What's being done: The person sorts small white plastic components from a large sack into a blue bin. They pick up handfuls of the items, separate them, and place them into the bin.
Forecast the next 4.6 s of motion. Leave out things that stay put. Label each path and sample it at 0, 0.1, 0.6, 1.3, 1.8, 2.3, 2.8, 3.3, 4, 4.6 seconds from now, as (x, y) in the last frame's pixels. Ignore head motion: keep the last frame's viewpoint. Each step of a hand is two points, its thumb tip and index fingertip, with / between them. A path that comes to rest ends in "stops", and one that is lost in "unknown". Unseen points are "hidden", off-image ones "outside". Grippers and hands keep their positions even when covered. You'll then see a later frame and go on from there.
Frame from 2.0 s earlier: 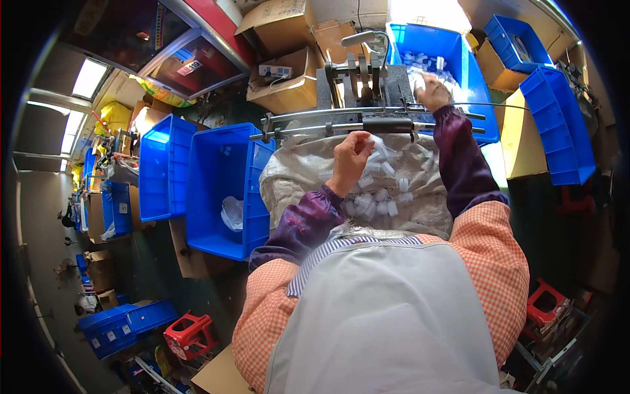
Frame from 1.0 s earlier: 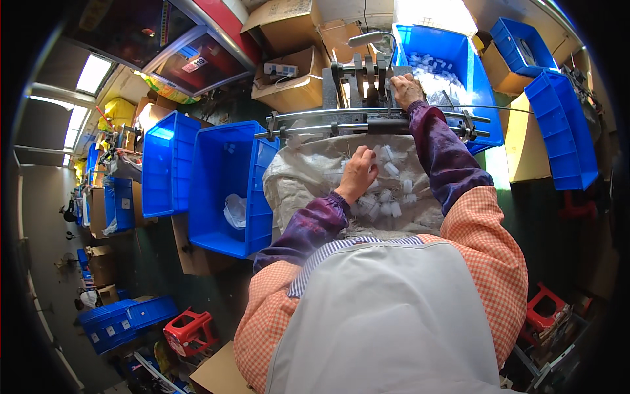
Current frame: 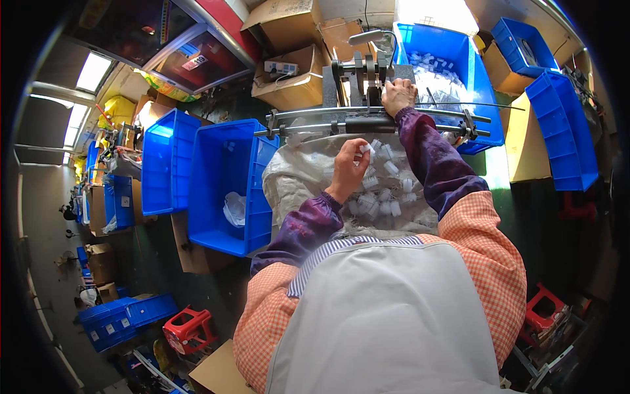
small white plastic component: (364, 149) (365, 145) (385, 136) (392, 83) (392, 84) (393, 84) (392, 84) (396, 90) (406, 86) hidden
small white plastic component: hidden hidden hidden hidden hidden hidden hidden (372, 151) (372, 143) (389, 126)
left hand: (368, 152)/(366, 143) (368, 150)/(365, 141) (382, 140)/(377, 132) (373, 154)/(374, 145) (373, 158)/(372, 149) (372, 158)/(372, 150) (372, 159)/(371, 150) (372, 155)/(372, 146) (372, 146)/(366, 138) (383, 139)/(373, 130)
right hand: (386, 92)/(389, 86) (397, 92)/(399, 87) (416, 96)/(416, 83) (398, 86)/(395, 83) (392, 85)/(394, 81) (393, 85)/(395, 81) (393, 84)/(395, 81) (396, 93)/(400, 87) (407, 89)/(407, 85) (394, 126)/(387, 119)

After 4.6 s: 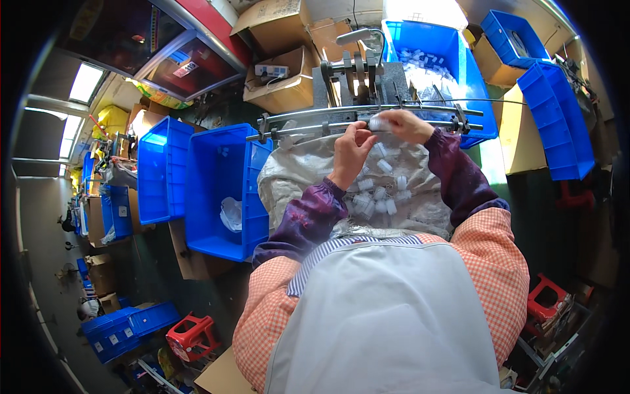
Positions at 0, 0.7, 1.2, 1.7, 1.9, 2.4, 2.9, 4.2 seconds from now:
small white plastic component: (379, 124) (380, 83) (385, 89) (378, 89) (396, 83) hidden hidden hidden
small white plastic component: hidden hidden (363, 148) (360, 147) (368, 143) (382, 131) (381, 84) (382, 89)
left hand: (373, 137)/(363, 129) (362, 160)/(364, 150) (363, 153)/(364, 141) (361, 148)/(361, 137) (367, 146)/(364, 136) (373, 134)/(367, 122) (343, 172)/(340, 163) (343, 155)/(345, 153)
right hand: (384, 123)/(377, 118) (380, 83)/(381, 79) (385, 89)/(390, 84) (380, 91)/(383, 84) (395, 86)/(397, 83) (383, 128)/(374, 118) (384, 83)/(384, 80) (384, 91)/(386, 85)

